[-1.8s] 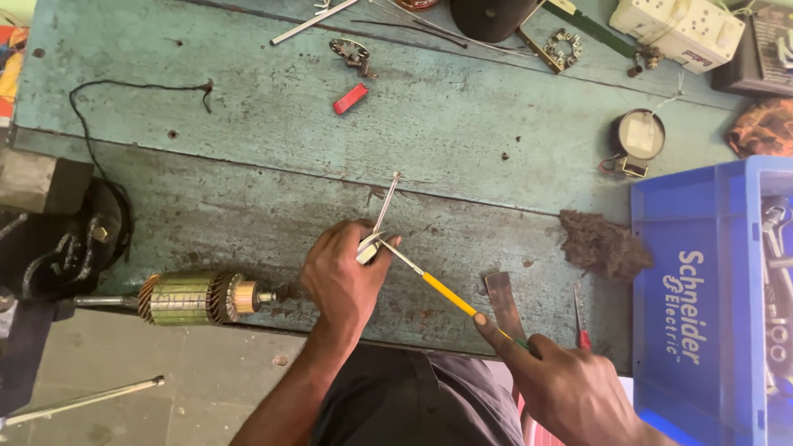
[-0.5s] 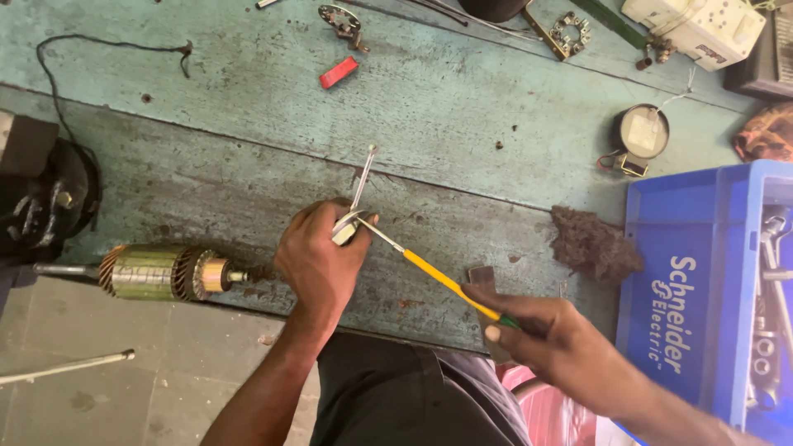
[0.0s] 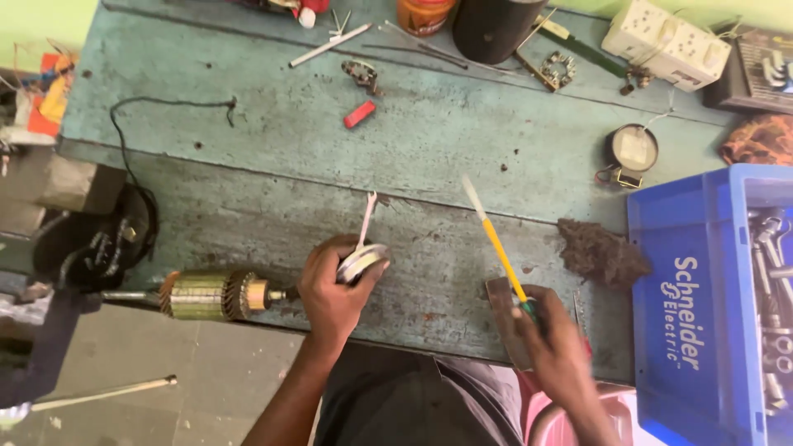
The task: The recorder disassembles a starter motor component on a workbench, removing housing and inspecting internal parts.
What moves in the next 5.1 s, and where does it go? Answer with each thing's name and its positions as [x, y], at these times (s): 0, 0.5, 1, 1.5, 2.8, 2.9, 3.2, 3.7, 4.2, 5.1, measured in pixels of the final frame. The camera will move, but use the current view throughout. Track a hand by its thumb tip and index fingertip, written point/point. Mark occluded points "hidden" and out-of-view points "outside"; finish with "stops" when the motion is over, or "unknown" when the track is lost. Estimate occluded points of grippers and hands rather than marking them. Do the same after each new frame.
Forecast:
yellow screwdriver with green handle: [504, 263] [418, 186] [509, 234] [534, 220] [542, 238] stops
round black and silver motor end housing: [359, 263] [353, 283] [360, 297] [365, 291] [328, 286] [322, 284] [310, 272] [323, 272] [375, 276] [376, 283]
small silver wrench: [367, 221] [368, 251] [483, 263] hidden [397, 273] [386, 263] [375, 255] [385, 271] [431, 293] [439, 289]
motor armature with copper windings: [208, 295] [208, 295] [208, 295] [208, 295] [208, 295] [208, 295] [208, 295] [208, 295] [207, 272] [167, 200]
left hand: [382, 260]/[357, 248] [376, 289]/[353, 259] [374, 306]/[372, 254] [381, 314]/[372, 265] [341, 288]/[329, 256] [334, 285]/[323, 253] [324, 275]/[313, 240] [341, 280]/[333, 242] [388, 292]/[385, 252] [391, 294]/[384, 256]
right hand: [513, 313]/[519, 296] [375, 249]/[386, 219] [472, 265]/[478, 263] [522, 254]/[545, 215] [409, 267]/[408, 261] [395, 261]/[398, 255] [382, 254]/[388, 239] [383, 272]/[376, 271] [437, 293]/[427, 290] [433, 286]/[431, 283]

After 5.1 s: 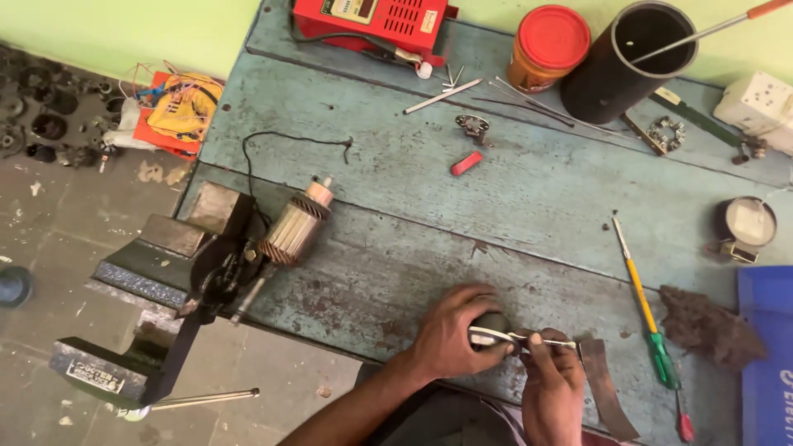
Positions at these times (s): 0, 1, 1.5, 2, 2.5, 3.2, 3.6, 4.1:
round black and silver motor end housing: [489, 332] [507, 345] [519, 361] [523, 368] [526, 368] [527, 364] [524, 365] [529, 370]
small silver wrench: [543, 341] [567, 345] [573, 370] [571, 380] [573, 379] [590, 370] [568, 367] [573, 375]
left hand: [506, 345]/[497, 305] [526, 355]/[516, 313] [533, 372]/[526, 331] [534, 377]/[531, 337] [537, 380]/[532, 336] [540, 368]/[532, 330] [539, 376]/[531, 337] [544, 378]/[539, 340]
right hand: [537, 337]/[534, 333] [543, 342]/[549, 344] [593, 361]/[558, 365] [584, 370]/[552, 379] [574, 371]/[547, 372] [595, 362]/[576, 364] [574, 359]/[551, 365] [573, 367]/[555, 375]

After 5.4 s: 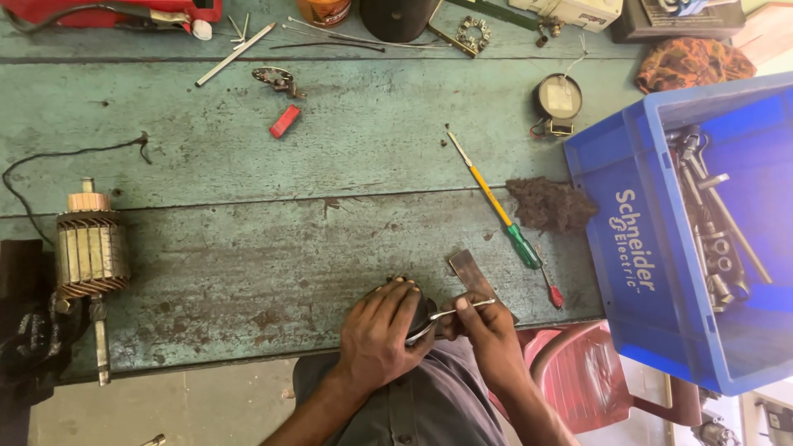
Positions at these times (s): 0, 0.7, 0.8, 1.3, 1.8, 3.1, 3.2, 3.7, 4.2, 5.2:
round black and silver motor end housing: [416, 318] [420, 318] [420, 318] [425, 319] [426, 317] [431, 316] [431, 313] [414, 321] [355, 301] [384, 329]
small silver wrench: [462, 308] [459, 306] [459, 305] [462, 307] [463, 306] [467, 308] [468, 306] [472, 292] [429, 297] [427, 312]
left hand: [427, 324]/[415, 289] [433, 324]/[421, 286] [435, 325]/[426, 286] [440, 322]/[431, 286] [443, 321]/[434, 288] [445, 319]/[435, 287] [447, 321]/[434, 289] [425, 329]/[423, 292] [374, 307]/[354, 290] [400, 341]/[393, 304]
right hand: [460, 303]/[447, 313] [461, 295]/[447, 312] [460, 297]/[447, 314] [463, 298]/[449, 313] [463, 298]/[450, 314] [463, 302]/[457, 311] [462, 306]/[458, 313] [474, 284]/[456, 293] [427, 296]/[414, 291] [429, 302]/[418, 321]

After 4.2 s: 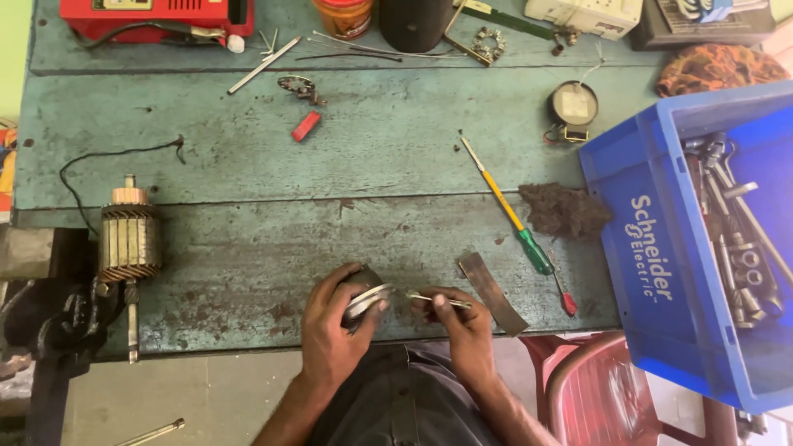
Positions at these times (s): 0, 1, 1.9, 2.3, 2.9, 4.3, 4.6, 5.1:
round black and silver motor end housing: [364, 297] [391, 326] [394, 327] [395, 327] [394, 326] [407, 319] stops
small silver wrench: [439, 300] [436, 314] [444, 321] [436, 320] [439, 321] [454, 329] [466, 333] [461, 319]
left hand: [382, 304]/[364, 287] [407, 340]/[401, 302] [407, 343]/[406, 303] [404, 345]/[408, 304] [405, 344]/[411, 304] [426, 337]/[420, 295] stops
right hand: [436, 298]/[425, 293] [439, 304]/[427, 323] [439, 315]/[429, 332] [435, 309]/[423, 329] [437, 316]/[430, 332] [443, 325]/[437, 325] [436, 329]/[433, 324] [458, 313]/[443, 324]

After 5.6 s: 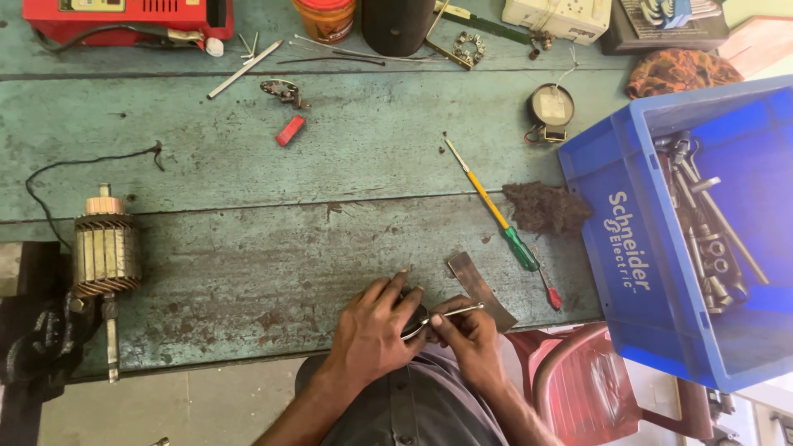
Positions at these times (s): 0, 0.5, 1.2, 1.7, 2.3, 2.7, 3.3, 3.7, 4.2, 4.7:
small silver wrench: [454, 313] [458, 307] [464, 309] [464, 308] [459, 306] [458, 310] [454, 305] [455, 303] [457, 302] [471, 287]
left hand: [426, 328]/[417, 288] [432, 323]/[422, 284] [443, 330]/[427, 290] [437, 325]/[430, 284] [433, 328]/[428, 284] [430, 328]/[428, 286] [429, 321]/[427, 280] [431, 323]/[426, 280] [433, 322]/[427, 278] [427, 315]/[422, 275]
right hand: [436, 318]/[434, 318] [440, 308]/[441, 307] [453, 309]/[443, 316] [457, 307]/[445, 314] [455, 304]/[446, 315] [452, 307]/[447, 319] [450, 301]/[443, 313] [446, 301]/[442, 311] [445, 303]/[444, 307] [455, 290]/[447, 299]

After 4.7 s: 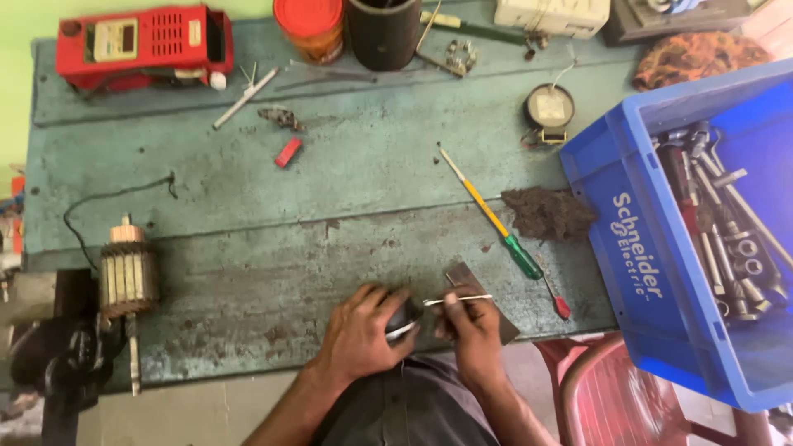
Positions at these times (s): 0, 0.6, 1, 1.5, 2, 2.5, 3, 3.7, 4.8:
round black and silver motor end housing: [396, 318] [364, 332] [356, 342] [359, 345] [358, 343] [366, 335] [366, 315] [369, 294] [374, 297]
small silver wrench: [458, 300] [430, 317] [425, 326] [409, 336] [405, 335] [428, 327] [420, 319] [412, 299] [429, 298]
left hand: [411, 330]/[405, 289] [379, 352]/[371, 307] [374, 349]/[361, 314] [376, 359]/[368, 321] [375, 358]/[370, 321] [380, 350]/[378, 314] [383, 331]/[378, 295] [390, 310]/[378, 276] [392, 314]/[386, 279]
right hand: [442, 303]/[436, 312] [419, 317]/[410, 317] [418, 326]/[406, 325] [406, 330]/[400, 348] [403, 327]/[402, 351] [426, 320]/[418, 335] [414, 319]/[405, 321] [393, 301]/[394, 295] [423, 295]/[413, 304]

